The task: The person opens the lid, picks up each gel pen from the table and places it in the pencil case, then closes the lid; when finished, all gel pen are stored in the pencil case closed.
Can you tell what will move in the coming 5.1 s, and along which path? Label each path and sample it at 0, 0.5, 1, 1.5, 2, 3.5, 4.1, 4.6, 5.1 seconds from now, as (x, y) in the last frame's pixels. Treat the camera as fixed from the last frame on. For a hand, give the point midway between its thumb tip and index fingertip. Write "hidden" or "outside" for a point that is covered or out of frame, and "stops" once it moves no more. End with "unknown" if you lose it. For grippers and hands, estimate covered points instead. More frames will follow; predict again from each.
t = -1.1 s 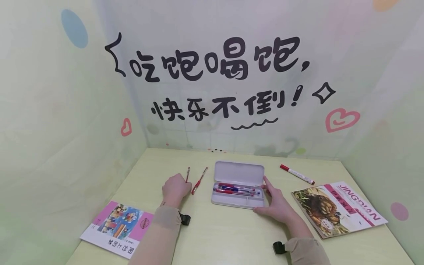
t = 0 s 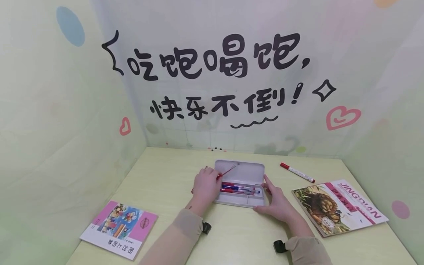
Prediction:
red gel pen: (225, 173) (237, 186) (238, 188) hidden hidden hidden hidden hidden hidden
red gel pen: (199, 177) (199, 177) (199, 177) (199, 177) (199, 179) (219, 169) (239, 181) (237, 185) hidden
left hand: (221, 178) (233, 188) (237, 190) (221, 177) (202, 177) (216, 175) (231, 184) (232, 185) (227, 174)

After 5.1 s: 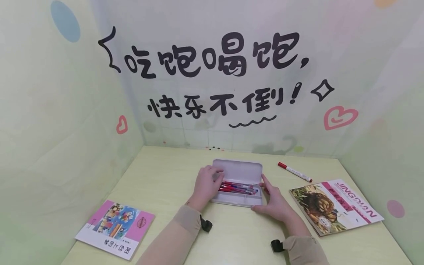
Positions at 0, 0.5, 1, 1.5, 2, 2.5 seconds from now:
left hand: (225, 174) (217, 164) (218, 166) (217, 176) (217, 187) (218, 192)

